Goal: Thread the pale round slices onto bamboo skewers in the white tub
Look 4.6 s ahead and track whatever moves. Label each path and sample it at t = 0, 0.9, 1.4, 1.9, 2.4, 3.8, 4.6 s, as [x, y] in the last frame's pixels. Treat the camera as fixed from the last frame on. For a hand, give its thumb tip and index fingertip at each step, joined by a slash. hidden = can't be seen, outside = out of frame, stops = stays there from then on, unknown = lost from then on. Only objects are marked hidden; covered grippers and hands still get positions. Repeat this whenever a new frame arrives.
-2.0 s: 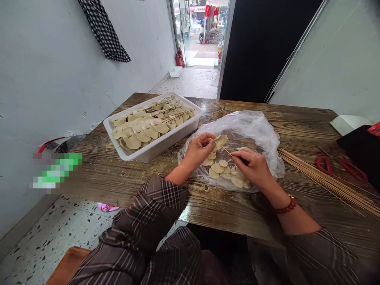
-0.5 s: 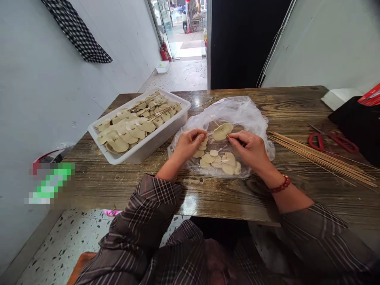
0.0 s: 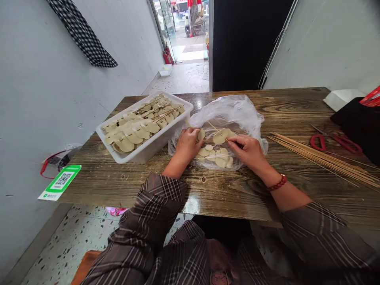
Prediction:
bamboo skewer: [218, 131] [224, 128] [226, 128] [225, 129] [221, 132] [217, 140] [215, 140]
large pale oval slice: [222, 136] [225, 132] [226, 131] [226, 132] [222, 135] [219, 142] [217, 142]
pale oval slice: [201, 135] [212, 136] [211, 143] [211, 149] [211, 149] hidden hidden
pale round slice: hidden hidden hidden [204, 146] [202, 130] [203, 130] [199, 129]
left hand: [202, 141]/[201, 133] [209, 136]/[211, 134] [207, 146]/[212, 145] [209, 145]/[210, 146] [200, 132]/[198, 130] [202, 131]/[199, 131] [199, 128]/[195, 129]

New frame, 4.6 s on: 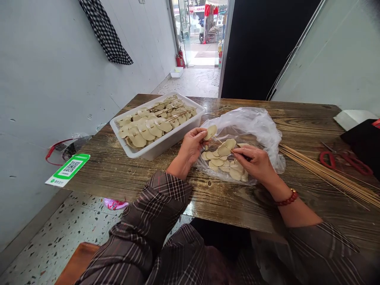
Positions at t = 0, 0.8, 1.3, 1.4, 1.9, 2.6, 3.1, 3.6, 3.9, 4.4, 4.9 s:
bamboo skewer: [225, 145] [227, 143] [228, 145] [226, 145] [226, 144] [231, 137] [227, 142] [227, 141] [227, 142] [232, 130] [229, 135]
large pale oval slice: [226, 147] [228, 146] [228, 145] [226, 145] [225, 143] [234, 136] [227, 139] [226, 141] [226, 143] [235, 136] [232, 139]
pale round slice: [210, 132] [215, 133] [220, 136] [218, 135] [221, 137] [225, 133] [220, 137] [220, 134] [221, 135] [229, 128] [226, 131]
pale round slice: hidden hidden hidden hidden hidden hidden hidden hidden hidden [221, 150] [213, 135]
left hand: [210, 131]/[206, 132] [214, 135]/[211, 135] [222, 136]/[219, 139] [221, 135]/[217, 139] [226, 138]/[220, 144] [227, 148]/[225, 145] [230, 141]/[223, 146] [224, 134]/[223, 137] [226, 136]/[224, 139] [221, 155]/[222, 152] [213, 133]/[212, 137]
right hand: [235, 155]/[229, 155] [235, 153]/[231, 153] [234, 152]/[230, 153] [233, 153]/[230, 154] [236, 152]/[230, 152] [240, 147]/[234, 147] [235, 150]/[231, 151] [235, 150]/[231, 152] [234, 151]/[230, 153] [243, 146]/[236, 146] [241, 149]/[235, 148]

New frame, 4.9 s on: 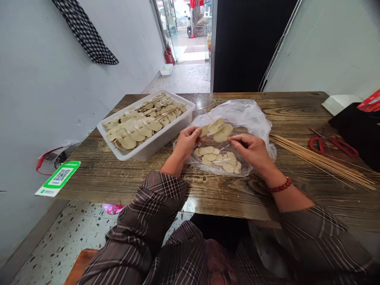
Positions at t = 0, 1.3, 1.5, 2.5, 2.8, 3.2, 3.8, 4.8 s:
bamboo skewer: [220, 129] [215, 139] stops
large pale oval slice: [223, 133] [219, 141] [219, 140] [219, 141] [219, 140] [218, 141] [218, 142] [215, 139]
pale round slice: [216, 126] [211, 136] [211, 136] [211, 136] [211, 136] [210, 136] [210, 136] [207, 134]
pale round slice: [204, 131] [197, 126] stops
left hand: [204, 129]/[204, 133] [200, 126]/[196, 126] [197, 124]/[195, 124] [197, 125]/[195, 128] [196, 125]/[195, 127] [196, 126]/[195, 126] [198, 127]/[197, 127] [199, 124]/[200, 126]
right hand: [232, 142]/[226, 142] [229, 148]/[223, 149] [229, 148]/[223, 148] [228, 148]/[223, 148] stops

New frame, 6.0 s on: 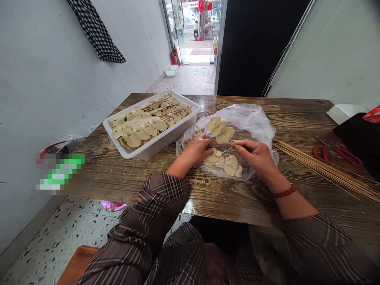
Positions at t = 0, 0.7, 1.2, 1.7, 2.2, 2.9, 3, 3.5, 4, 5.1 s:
bamboo skewer: [220, 130] [221, 131] [219, 133] [215, 138] [215, 140] [215, 140] [215, 140] [214, 139] stops
large pale oval slice: [225, 135] [225, 136] [223, 137] [221, 142] stops
pale round slice: [218, 128] [218, 129] [216, 131] [214, 136] [212, 138] [212, 139] [213, 139] [213, 137] stops
pale round slice: [213, 123] [213, 124] [211, 126] [208, 132] [206, 135] [207, 135] [207, 135] [207, 134] [206, 134] [208, 131]
pale round slice: [211, 145] [210, 143] [201, 131] [197, 126] [195, 124] [198, 127] [199, 125] [197, 125] [198, 126] [200, 126]
left hand: [212, 151]/[212, 150] [210, 142]/[208, 141] [204, 130]/[200, 128] [198, 126]/[195, 123] [194, 125]/[191, 122] [201, 126]/[197, 127] [200, 126]/[197, 127] [195, 126]/[192, 125] [197, 126]/[194, 125] [205, 128]/[201, 130]
right hand: [235, 146]/[230, 146] [235, 147]/[230, 146] [234, 148]/[230, 148] [233, 151]/[229, 152] stops

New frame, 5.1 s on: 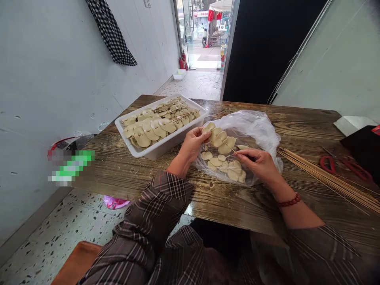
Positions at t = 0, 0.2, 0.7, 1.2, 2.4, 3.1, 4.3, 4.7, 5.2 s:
left hand: [213, 132]/[208, 134] [212, 131]/[206, 133] [208, 128]/[208, 130] [209, 127]/[210, 129] [210, 129]/[215, 126] [209, 127]/[214, 125] [224, 137]/[225, 135] [225, 136]/[226, 137] [215, 130]/[213, 130]

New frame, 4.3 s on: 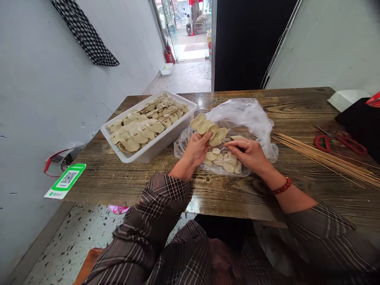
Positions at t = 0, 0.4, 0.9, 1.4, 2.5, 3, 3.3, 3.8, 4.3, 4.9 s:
bamboo skewer: [213, 132] [214, 131] [213, 135] [215, 135] [221, 126] [221, 127] [218, 132] [217, 137] stops
large pale oval slice: [218, 137] [221, 138] [220, 140] [220, 139] [227, 132] [228, 132] [227, 137] [227, 141] stops
pale round slice: [211, 131] [215, 131] [212, 135] [214, 134] [221, 125] [222, 125] [220, 132] [219, 137] stops
pale round slice: [204, 127] [205, 126] [204, 129] [209, 130] [216, 122] [216, 122] [213, 129] [213, 135] stops
pale round slice: [198, 121] [199, 120] [197, 124] [204, 126] [211, 116] [211, 116] [208, 124] [207, 130] stops
small pale round slice: hidden hidden hidden hidden [208, 157] [205, 137] [196, 127] [192, 124] [194, 127] [195, 128]
left hand: [215, 131]/[215, 128] [215, 130]/[217, 130] [204, 125]/[203, 125] [212, 128]/[209, 129] [211, 156]/[209, 154] [208, 138]/[203, 135] [199, 129]/[195, 126] [193, 126]/[190, 122] [195, 128]/[195, 126] [195, 127]/[194, 125]
right hand: [228, 147]/[223, 147] [229, 146]/[223, 146] [227, 148]/[222, 149] [229, 147]/[223, 148] [236, 141]/[230, 140] [236, 142]/[231, 140] [237, 145]/[231, 144] [237, 149]/[232, 148] stops

